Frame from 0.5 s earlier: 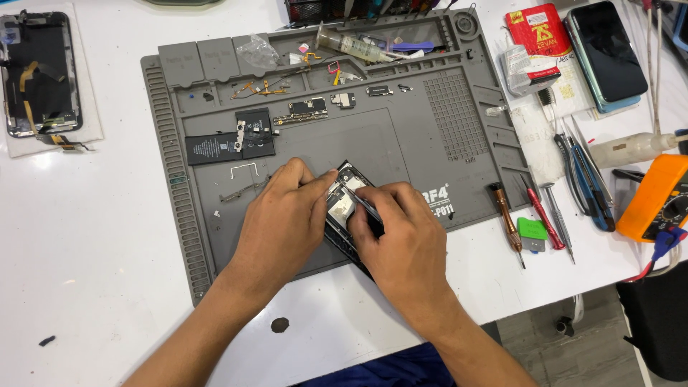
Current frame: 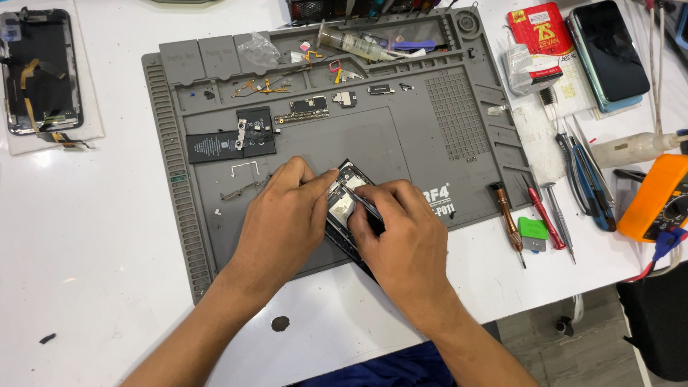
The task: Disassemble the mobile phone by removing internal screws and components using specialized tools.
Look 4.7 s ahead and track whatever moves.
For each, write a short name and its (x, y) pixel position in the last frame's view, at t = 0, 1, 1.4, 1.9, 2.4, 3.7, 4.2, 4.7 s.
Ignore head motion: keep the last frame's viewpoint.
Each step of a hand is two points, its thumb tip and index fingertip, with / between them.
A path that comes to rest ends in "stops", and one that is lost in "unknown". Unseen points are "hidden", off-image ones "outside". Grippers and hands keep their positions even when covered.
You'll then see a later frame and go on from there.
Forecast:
metal tweezers with dark grip: (363, 203) (364, 203) (392, 212) (505, 196) (499, 191) (490, 183) (426, 213) (352, 210)
right hand: (362, 205)/(358, 194) (363, 205)/(359, 195) (384, 208)/(380, 196) (500, 191)/(501, 179) (495, 188)/(495, 177) (491, 191)/(487, 172) (413, 221)/(405, 197) (357, 218)/(349, 203)

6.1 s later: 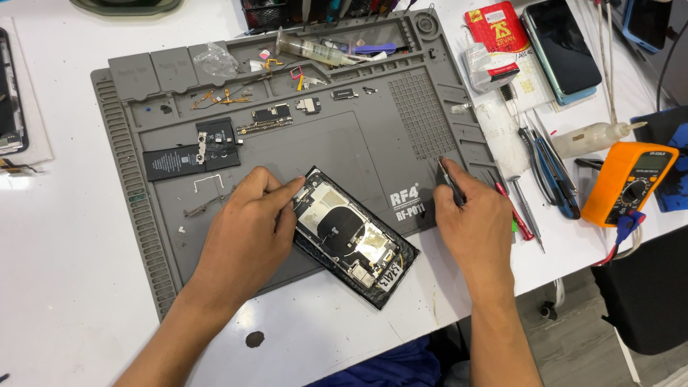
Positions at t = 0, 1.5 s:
metal tweezers with dark grip: (453, 185) (325, 217)
right hand: (450, 191)/(444, 165) (328, 226)/(322, 205)

